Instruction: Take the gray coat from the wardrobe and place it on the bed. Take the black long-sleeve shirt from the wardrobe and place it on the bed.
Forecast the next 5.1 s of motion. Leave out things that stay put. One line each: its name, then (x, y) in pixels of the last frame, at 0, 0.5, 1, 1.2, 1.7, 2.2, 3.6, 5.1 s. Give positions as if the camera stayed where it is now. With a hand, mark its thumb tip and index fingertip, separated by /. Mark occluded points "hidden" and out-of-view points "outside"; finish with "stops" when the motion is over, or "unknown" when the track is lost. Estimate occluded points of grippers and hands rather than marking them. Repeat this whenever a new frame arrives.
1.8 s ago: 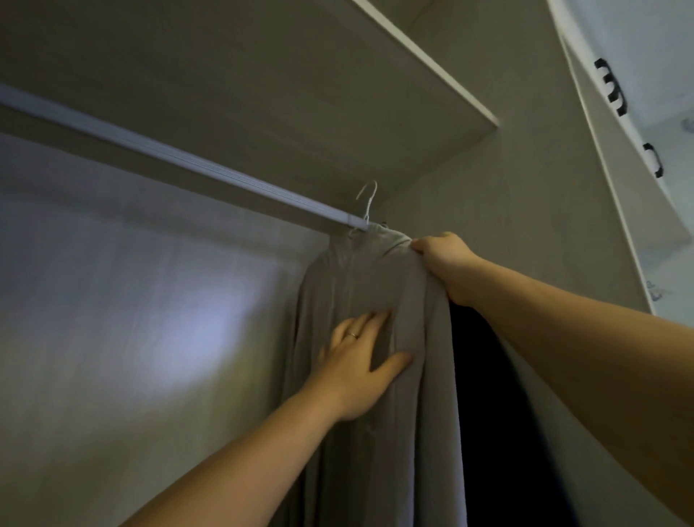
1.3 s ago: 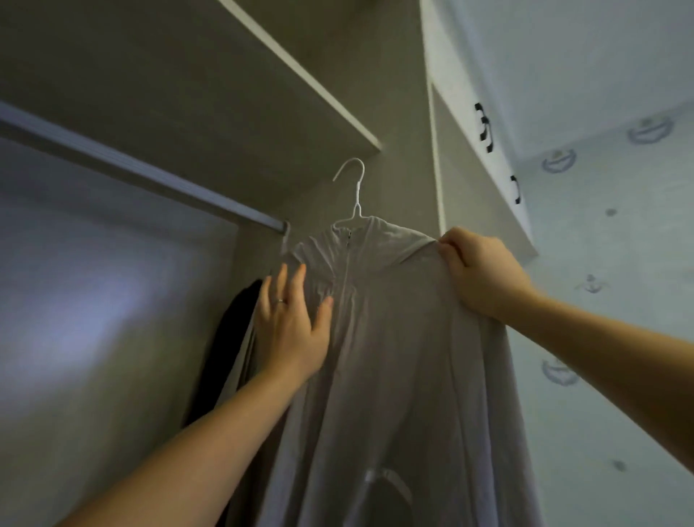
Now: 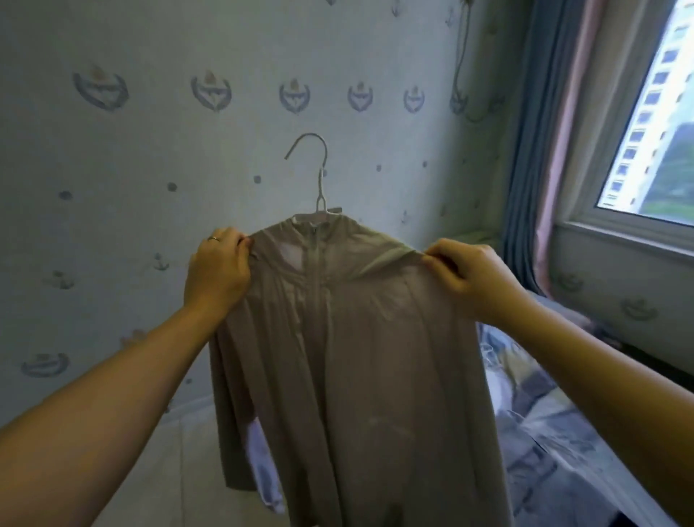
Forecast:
gray coat on hanger: (352, 380) (328, 320) (385, 291) (412, 281) (439, 296) (437, 333) (448, 312) hidden
left hand: (245, 238)/(240, 253) (308, 228)/(305, 234) (375, 217)/(372, 222) (402, 219)/(399, 224) (436, 257)/(435, 261) (443, 307)/(441, 309) (489, 352)/(512, 350) unknown
right hand: (426, 255)/(422, 262) (414, 283)/(411, 287) (459, 269)/(455, 269) (482, 262)/(480, 262) (506, 296)/(503, 296) (501, 344)/(499, 346) (491, 358)/(522, 371) unknown

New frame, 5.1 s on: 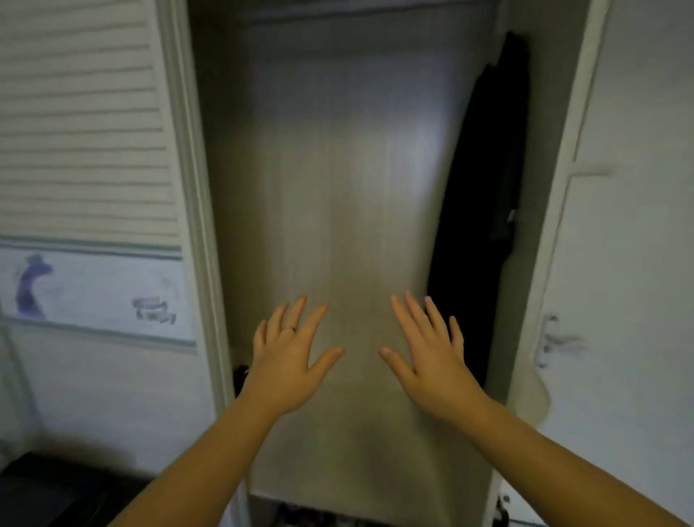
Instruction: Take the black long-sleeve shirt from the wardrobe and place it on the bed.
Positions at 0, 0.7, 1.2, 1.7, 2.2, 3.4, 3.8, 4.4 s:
black long-sleeve shirt on hanger: (466, 234) (466, 234) (490, 170) (483, 169) (483, 170) (574, 190) outside hidden
left hand: (341, 345)/(323, 300) (407, 157)/(403, 125) (453, 119)/(456, 94) (459, 104)/(469, 81) (453, 113)/(461, 89) (502, 72)/(504, 37) outside unknown
right hand: (385, 347)/(398, 293) (436, 99)/(454, 51) (470, 74)/(487, 42) (479, 51)/(487, 51) (472, 48)/(462, 52) outside unknown

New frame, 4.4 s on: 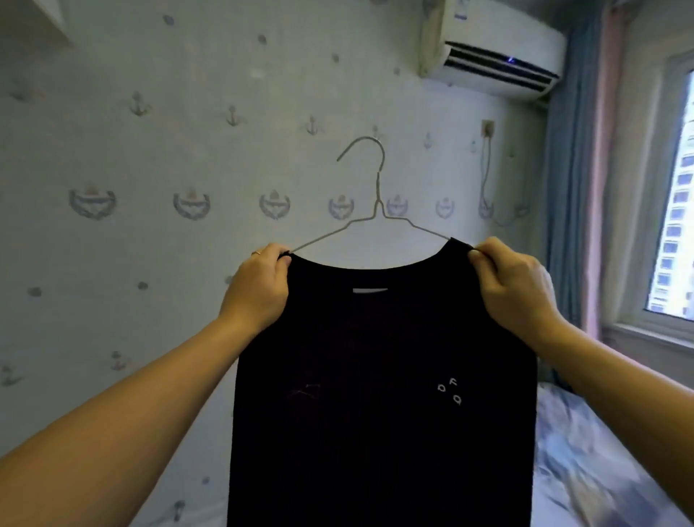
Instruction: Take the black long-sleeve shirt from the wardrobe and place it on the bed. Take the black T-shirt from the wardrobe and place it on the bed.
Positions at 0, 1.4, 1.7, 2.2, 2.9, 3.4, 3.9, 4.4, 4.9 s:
black long-sleeve shirt on hanger: (382, 402) (456, 425) (460, 444) (464, 482) (477, 486) (477, 486) (477, 486) hidden hidden
left hand: (283, 256)/(287, 262) (451, 339)/(452, 340) (456, 365)/(458, 367) (473, 411)/(479, 413) (479, 428)/(490, 422) (496, 430)/(514, 429) outside outside unknown
right hand: (472, 252)/(472, 261) (527, 383)/(525, 383) (529, 409)/(526, 409) (539, 460)/(536, 460) (501, 439)/(524, 446) (510, 438)/(540, 449) outside outside unknown

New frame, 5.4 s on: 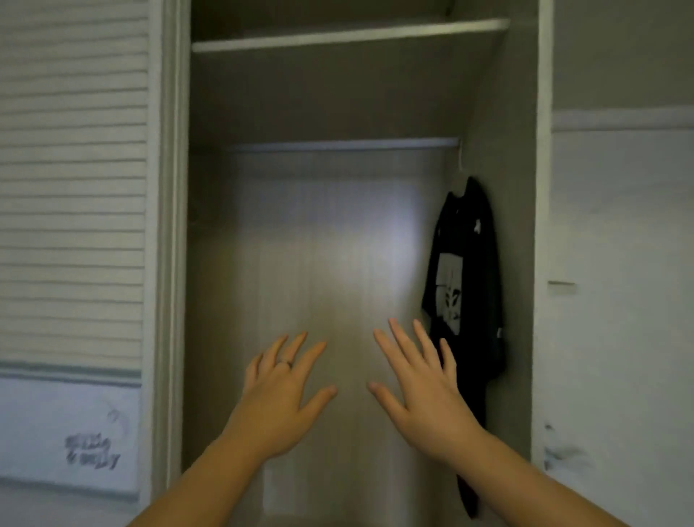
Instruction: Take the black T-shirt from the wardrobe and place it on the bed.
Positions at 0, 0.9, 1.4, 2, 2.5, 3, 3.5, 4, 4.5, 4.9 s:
black printed T-shirt on hanger: (464, 315) (466, 280) (467, 272) (455, 269) (492, 278) outside hidden hidden hidden hidden
left hand: (334, 383)/(323, 331) (439, 225)/(433, 210) (452, 223)/(456, 211) (441, 221)/(444, 205) (447, 203)/(438, 185) (596, 121)/(574, 79) unknown
right hand: (372, 380)/(380, 324) (444, 192)/(460, 176) (453, 187)/(462, 188) (452, 168)/(456, 181) (478, 142)/(495, 156) outside unknown

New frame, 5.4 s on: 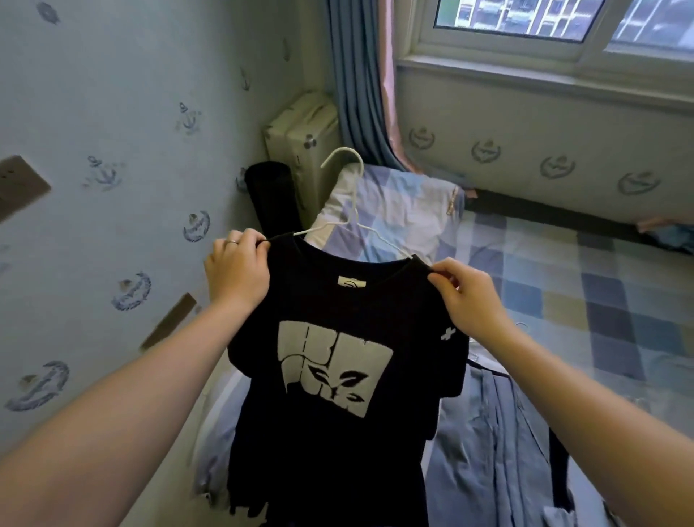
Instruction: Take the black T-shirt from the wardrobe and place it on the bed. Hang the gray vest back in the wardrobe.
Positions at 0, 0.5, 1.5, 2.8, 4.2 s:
black printed T-shirt on hanger: (342, 386) (343, 365) (363, 371) stops
left hand: (260, 240)/(259, 244) (302, 267)/(301, 272) (351, 313)/(350, 291) outside (651, 461)/(626, 433)
right hand: (431, 276)/(424, 276) (410, 296)/(408, 292) (397, 323)/(418, 318) outside outside

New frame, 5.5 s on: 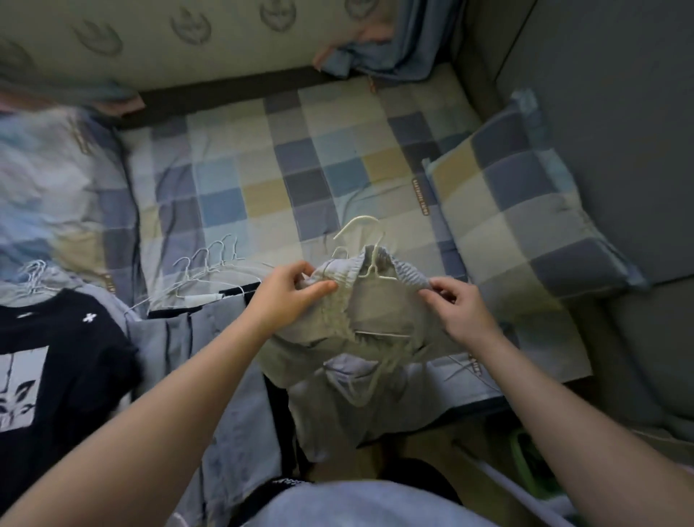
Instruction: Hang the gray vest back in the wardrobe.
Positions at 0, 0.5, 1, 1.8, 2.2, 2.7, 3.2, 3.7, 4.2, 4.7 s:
gray vest on hanger: (363, 326) (359, 374) outside outside hidden hidden hidden hidden hidden hidden
left hand: (336, 282)/(317, 287) (331, 300)/(307, 294) outside unknown
right hand: (420, 292)/(415, 291) (469, 389)/(458, 380) outside unknown

